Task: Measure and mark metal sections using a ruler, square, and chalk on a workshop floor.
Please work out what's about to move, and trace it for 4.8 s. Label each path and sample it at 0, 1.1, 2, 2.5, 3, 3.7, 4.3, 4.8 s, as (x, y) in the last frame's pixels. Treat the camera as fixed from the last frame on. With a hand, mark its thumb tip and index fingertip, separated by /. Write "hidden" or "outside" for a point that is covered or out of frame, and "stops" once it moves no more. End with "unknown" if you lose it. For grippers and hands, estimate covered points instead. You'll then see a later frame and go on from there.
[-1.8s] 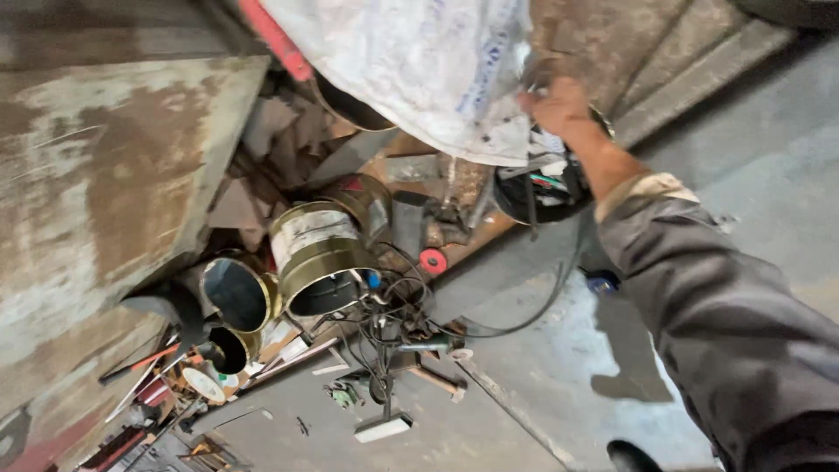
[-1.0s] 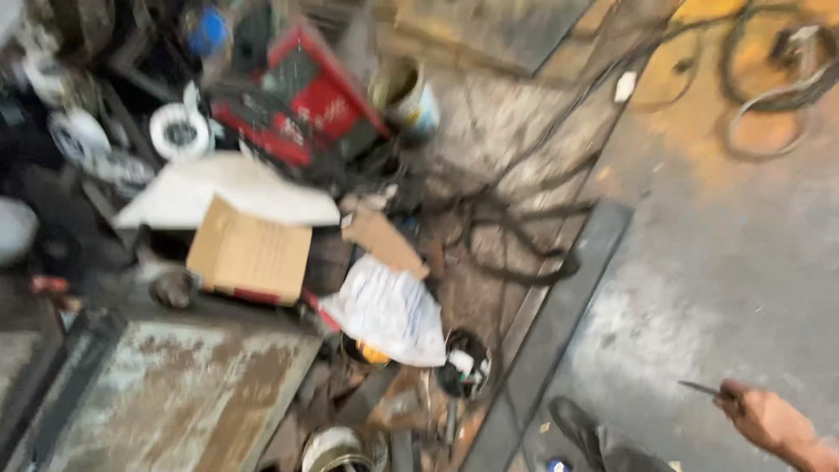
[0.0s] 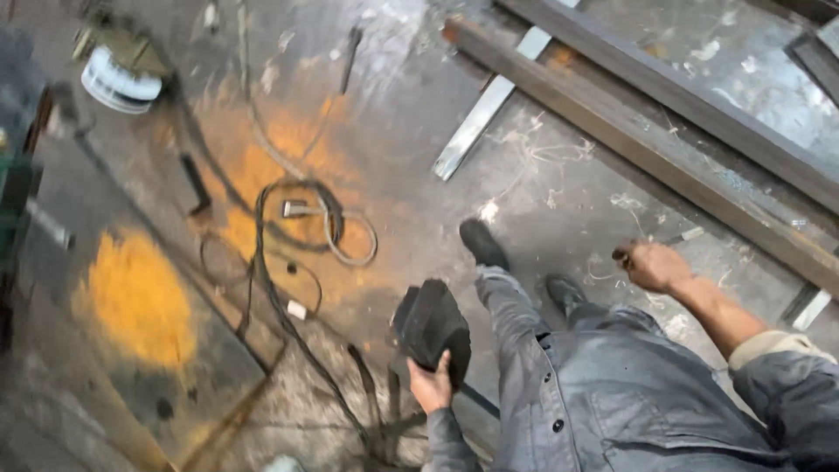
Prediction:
steel try square ruler: (621, 254) hidden (596, 62) (568, 110) (557, 48) (537, 40) (517, 43) (498, 70)
small black box stool: (433, 328) (518, 157) (494, 141) stops
white chalk stick: hidden hidden hidden hidden (569, 26) (544, 15) (526, 7) (494, 66)
left hand: (448, 349)/(413, 348) (503, 159)/(485, 150) (489, 113)/(481, 109) (501, 36)/(500, 35) (480, 22)/(481, 7) (457, 43)/(456, 46) (470, 46)/(464, 46) (505, 26)/(507, 21)

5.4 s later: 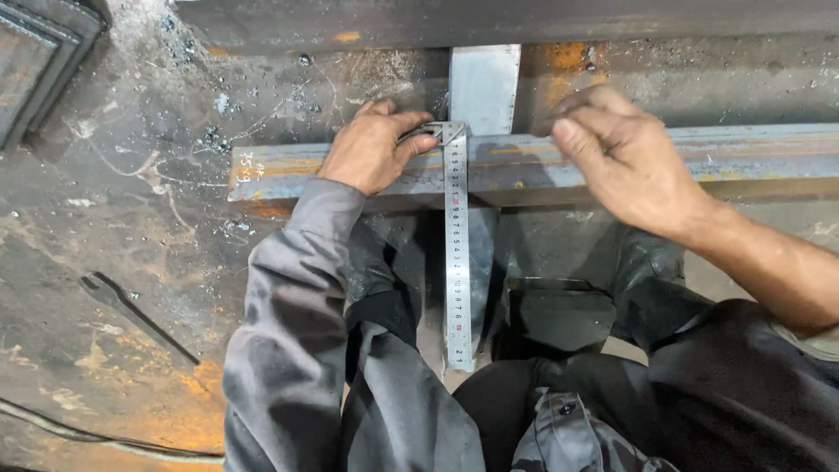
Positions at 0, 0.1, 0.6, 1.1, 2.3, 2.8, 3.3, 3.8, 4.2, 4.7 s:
steel try square ruler: (456, 223) (455, 222) (456, 220) (461, 216) (469, 132) (469, 132) (467, 132) (481, 208) (464, 225) (457, 226)
white chalk stick: (535, 228) (538, 215) (554, 149) hidden hidden hidden (564, 180) (539, 284) (588, 179) (571, 130)
galvanized flat metal bar: (478, 197) (478, 197) (478, 197) (478, 197) (480, 203) (516, 195) stops
rust-streaked square steel tube: (577, 167) (577, 167) (577, 167) (566, 166) (567, 179) (563, 186) (562, 175) stops
left hand: (431, 142)/(425, 112) (432, 143)/(426, 114) (433, 141)/(428, 113) (442, 136)/(421, 106) (472, 259)/(442, 219) (499, 269)/(475, 230) (392, 102)/(361, 75) (451, 135)/(445, 105) (451, 145)/(442, 115) (448, 144)/(440, 116)
right hand: (555, 148)/(549, 158) (560, 124)/(556, 131) (546, 86)/(550, 126) (564, 169)/(597, 157) (594, 167)/(621, 159) (603, 166)/(623, 155) (540, 199)/(543, 184) (520, 299)/(513, 288) (569, 180)/(565, 183) (567, 132)/(570, 126)

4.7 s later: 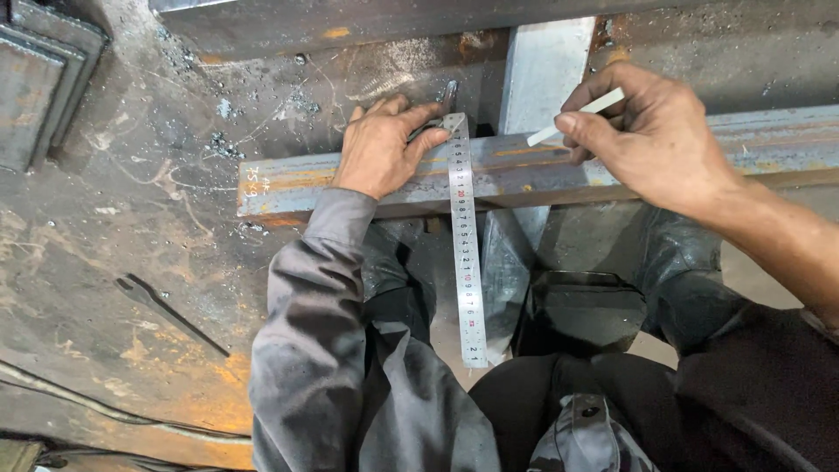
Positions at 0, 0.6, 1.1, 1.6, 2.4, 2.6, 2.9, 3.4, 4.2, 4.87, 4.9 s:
steel try square ruler: (464, 220) (464, 216) (467, 216) (468, 214) (466, 217) (466, 214) (464, 216) (466, 216) (498, 229) (506, 170) (499, 168)
white chalk stick: (575, 117) (497, 125) (485, 124) (484, 124) (481, 124) (482, 122) (482, 124) (485, 130) (548, 196) (509, 215) (504, 211)
left hand: (446, 137)/(437, 107) (443, 137)/(433, 107) (441, 137)/(431, 107) (441, 138)/(433, 108) (439, 137)/(432, 107) (440, 136)/(432, 106) (439, 137)/(431, 107) (440, 137)/(432, 108) (402, 142)/(389, 120) (420, 253)/(388, 236) (416, 250)/(386, 234)
right hand: (570, 120)/(575, 112) (487, 132)/(497, 121) (474, 130)/(487, 119) (473, 130)/(486, 121) (470, 130)/(484, 120) (470, 131)/(482, 121) (468, 130)/(482, 121) (471, 138)/(481, 131) (538, 214)/(521, 180) (487, 233)/(491, 229) (485, 229)/(492, 227)

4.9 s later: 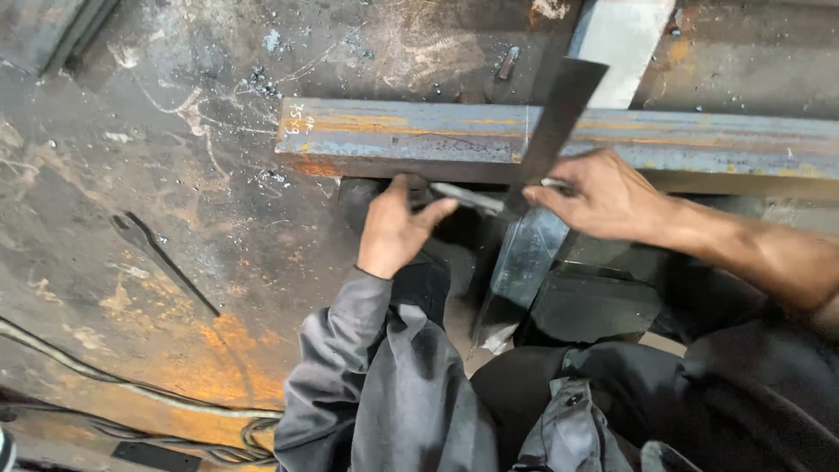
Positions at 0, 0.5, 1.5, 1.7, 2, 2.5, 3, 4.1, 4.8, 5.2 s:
steel try square ruler: (545, 147) (531, 149) (524, 131) (530, 127) (538, 125) (534, 125) (502, 120) outside outside outside
white chalk stick: (556, 184) (550, 173) (545, 203) (528, 201) (526, 194) (532, 182) (734, 46) hidden hidden (608, 31)
left hand: (459, 212)/(428, 194) (453, 192)/(441, 174) (451, 188)/(448, 174) (452, 187)/(449, 175) (452, 186)/(450, 175) (452, 187)/(448, 173) (441, 199)/(434, 191) (469, 0)/(460, 1) outside outside
right hand: (534, 199)/(537, 200) (534, 180)/(525, 171) (564, 237)/(560, 212) (550, 229)/(548, 220) (539, 220)/(542, 210) (552, 213)/(550, 203) (727, 69)/(721, 45) outside (594, 48)/(593, 1) (613, 57)/(614, 3)

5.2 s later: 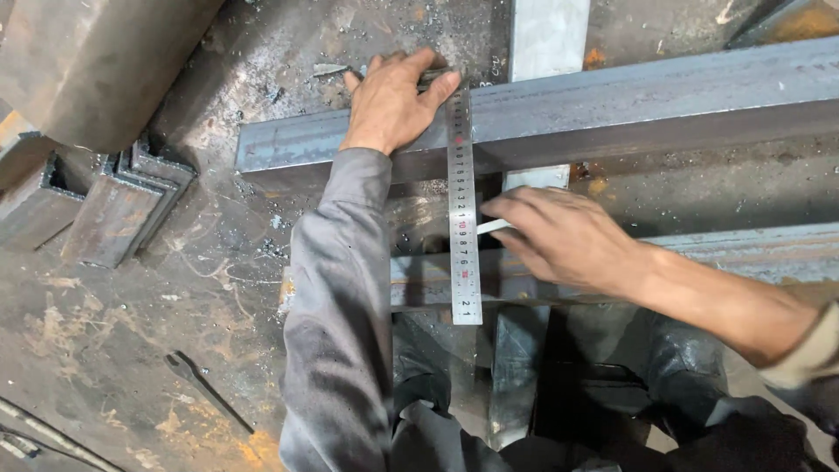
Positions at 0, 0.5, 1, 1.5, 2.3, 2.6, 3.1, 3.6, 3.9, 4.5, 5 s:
steel try square ruler: (461, 184) (462, 188) (462, 184) (462, 186) (518, 262) (490, 193) (461, 118) (456, 117) (463, 115) stops
white chalk stick: (494, 226) (597, 98) (498, 69) (492, 106) (530, 182) (477, 150) (500, 144) (524, 136) (543, 131) (508, 193) (500, 190)
left hand: (456, 78)/(437, 67) (455, 82)/(435, 71) (454, 80)/(435, 68) (455, 78)/(435, 69) (428, 190)/(403, 191) (451, 212)/(421, 198) (425, 199)/(416, 187) (439, 189)/(436, 185) stops
right hand: (505, 240)/(491, 211) (571, 123)/(563, 73) (494, 76)/(491, 64) (499, 121)/(486, 109) (538, 259)/(506, 203) (491, 200)/(496, 192) (446, 103)/(453, 109) (439, 102)/(449, 100) (530, 101)/(520, 91) (515, 212)/(523, 206) (490, 198)/(504, 190)

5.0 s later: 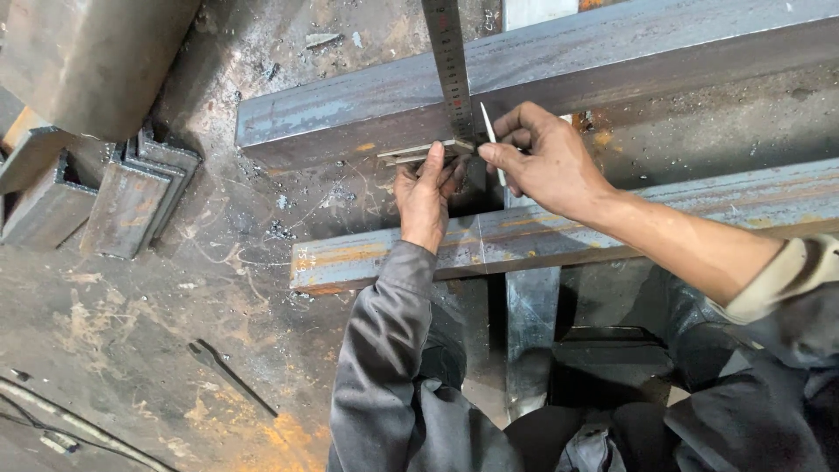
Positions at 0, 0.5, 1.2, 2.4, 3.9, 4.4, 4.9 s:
steel try square ruler: (451, 68) (456, 75) (453, 75) outside (746, 98) (761, 102) (762, 99)
white chalk stick: (493, 142) (481, 134) (505, 171) hidden outside outside outside
left hand: (437, 148)/(430, 145) (436, 146)/(433, 148) (436, 150)/(429, 155) outside outside outside outside
right hand: (483, 150)/(497, 143) (471, 139)/(485, 132) (497, 177)/(503, 177) outside outside outside outside

